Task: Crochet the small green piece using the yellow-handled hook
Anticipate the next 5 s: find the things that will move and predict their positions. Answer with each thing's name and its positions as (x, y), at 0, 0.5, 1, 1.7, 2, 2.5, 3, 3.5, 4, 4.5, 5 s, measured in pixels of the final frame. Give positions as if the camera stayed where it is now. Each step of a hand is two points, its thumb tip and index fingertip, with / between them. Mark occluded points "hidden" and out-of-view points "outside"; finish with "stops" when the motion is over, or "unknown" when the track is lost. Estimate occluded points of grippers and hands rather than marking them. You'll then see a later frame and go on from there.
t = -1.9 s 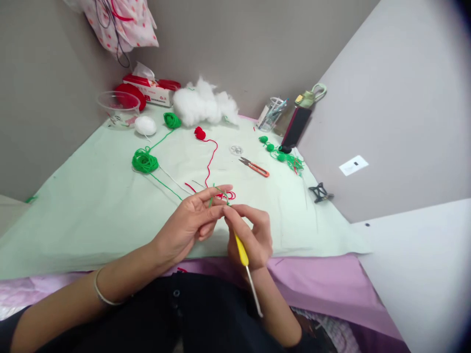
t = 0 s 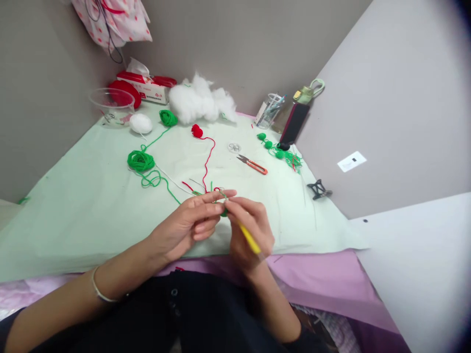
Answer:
yellow-handled crochet hook: (249, 239) (273, 207) (276, 206) (241, 253) (276, 210) (290, 220) (277, 200) (285, 225) (290, 217) (252, 245) (274, 206)
left hand: (230, 202)/(236, 192) (231, 204)/(231, 179) (234, 208)/(230, 177) (234, 209)/(230, 183) (232, 204)/(233, 185) (232, 201)/(235, 190) (235, 209)/(239, 191) (230, 209)/(233, 184) (231, 203)/(234, 189) stops
right hand: (234, 213)/(229, 204) (252, 201)/(240, 198) (254, 201)/(242, 200) (231, 218)/(222, 211) (254, 203)/(243, 202) (254, 209)/(246, 202) (262, 197)/(250, 200) (254, 216)/(242, 209) (259, 209)/(247, 206) (236, 214)/(230, 205) (254, 201)/(242, 200)

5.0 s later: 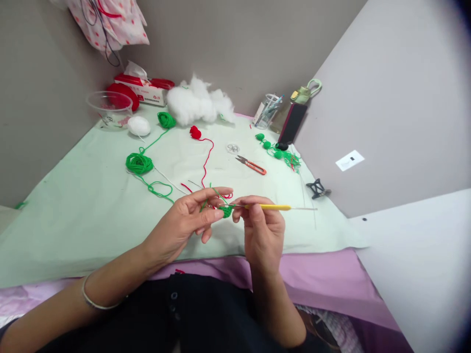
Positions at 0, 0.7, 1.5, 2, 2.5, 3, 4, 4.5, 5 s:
yellow-handled crochet hook: (272, 207) (256, 241) (265, 210) (274, 206) (248, 244) (248, 237) (261, 241) (272, 229) (269, 231)
small green crochet piece: (226, 211) (222, 211) (226, 214) (223, 214) (222, 213) (221, 211) (216, 209) stops
left hand: (230, 210)/(233, 193) (227, 206)/(231, 192) (228, 208)/(233, 192) (226, 211)/(232, 195) (226, 206)/(230, 191) (230, 208)/(231, 190) (222, 212)/(225, 189) stops
right hand: (252, 202)/(240, 202) (235, 218)/(227, 210) (247, 205)/(238, 203) (256, 205)/(243, 206) (234, 218)/(224, 211) (230, 214)/(223, 207) (234, 225)/(223, 214) (243, 217)/(232, 212) (240, 220)/(228, 215)

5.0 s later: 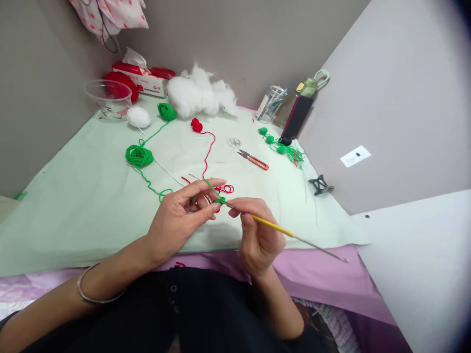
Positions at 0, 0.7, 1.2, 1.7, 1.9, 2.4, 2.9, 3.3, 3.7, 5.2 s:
yellow-handled crochet hook: (272, 226) (280, 221) (272, 218) (270, 213) (244, 238) (278, 214) (271, 197) (283, 212) (283, 218) (282, 223)
left hand: (223, 206)/(226, 182) (224, 200)/(230, 184) (231, 204)/(233, 180) (233, 202)/(234, 183) (232, 197)/(232, 181) (231, 195)/(235, 186) (230, 204)/(237, 187) (228, 205)/(233, 185) (229, 198)/(234, 187) (231, 204)/(233, 182)
right hand: (243, 214)/(230, 209) (250, 209)/(240, 202) (246, 208)/(236, 203) (243, 203)/(233, 198) (233, 209)/(226, 200) (246, 203)/(238, 196) (257, 194)/(245, 196) (253, 207)/(240, 202) (248, 207)/(238, 200) (252, 211)/(241, 203)

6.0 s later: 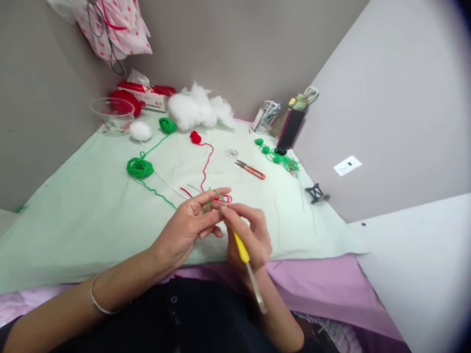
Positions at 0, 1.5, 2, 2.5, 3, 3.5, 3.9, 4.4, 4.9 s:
yellow-handled crochet hook: (241, 248) (281, 229) (280, 229) (276, 214) (247, 246) (266, 218) (270, 208) (268, 208) (245, 255)
left hand: (232, 208)/(234, 193) (225, 215)/(228, 197) (227, 208)/(231, 192) (226, 213)/(228, 194) (225, 209)/(229, 195) (229, 210)/(233, 193) (227, 217)/(237, 200) (228, 216)/(233, 199) (226, 213)/(229, 193)
right hand: (231, 220)/(226, 210) (251, 221)/(239, 214) (249, 217)/(240, 211) (256, 211)/(245, 212) (232, 220)/(226, 210) (241, 211)/(232, 208) (259, 204)/(247, 209) (256, 205)/(244, 208) (229, 227)/(219, 219)

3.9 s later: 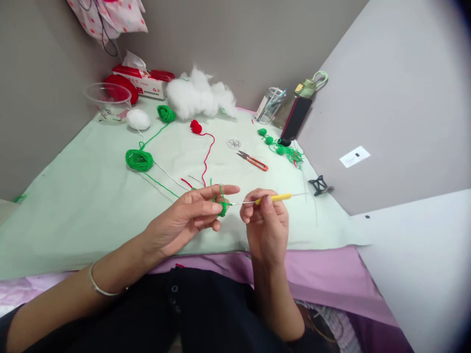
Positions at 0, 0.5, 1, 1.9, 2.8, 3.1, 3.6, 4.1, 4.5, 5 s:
yellow-handled crochet hook: (274, 198) (272, 198) (248, 246) (278, 205) (270, 204) (271, 210) (291, 210) (288, 215) (285, 222) (277, 212)
small green crochet piece: (222, 208) (227, 206) (223, 204) (223, 201) (230, 208) (228, 208) (225, 208) (224, 210) (226, 210) (231, 213)
left hand: (230, 207)/(240, 190) (230, 206)/(236, 189) (228, 203)/(231, 182) (227, 199)/(231, 186) (235, 210)/(240, 188) (233, 208)/(235, 181) (229, 203)/(231, 200) (229, 204)/(228, 203) (230, 204)/(230, 203) (234, 208)/(237, 183)
right hand: (262, 194)/(249, 199) (259, 195)/(246, 199) (231, 218)/(221, 209) (252, 200)/(242, 196) (253, 201)/(242, 200) (247, 205)/(242, 200) (267, 202)/(259, 198) (260, 205)/(251, 204) (255, 210)/(246, 205) (251, 206)/(242, 204)

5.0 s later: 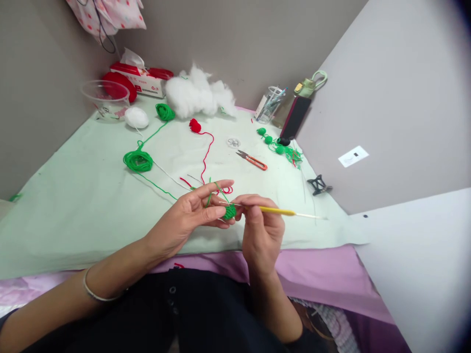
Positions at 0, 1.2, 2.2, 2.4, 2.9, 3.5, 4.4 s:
yellow-handled crochet hook: (275, 211) (272, 215) (265, 198) (267, 199) (268, 203) (270, 207) (274, 201)
small green crochet piece: (229, 212) (223, 204) (218, 208) (217, 208) (227, 213) (224, 210) (219, 207)
right hand: (250, 205)/(240, 204) (237, 206)/(228, 197) (255, 194)/(244, 197) (255, 195)/(245, 199) (248, 200)/(237, 203) (247, 200)/(238, 199) (259, 197)/(248, 200)

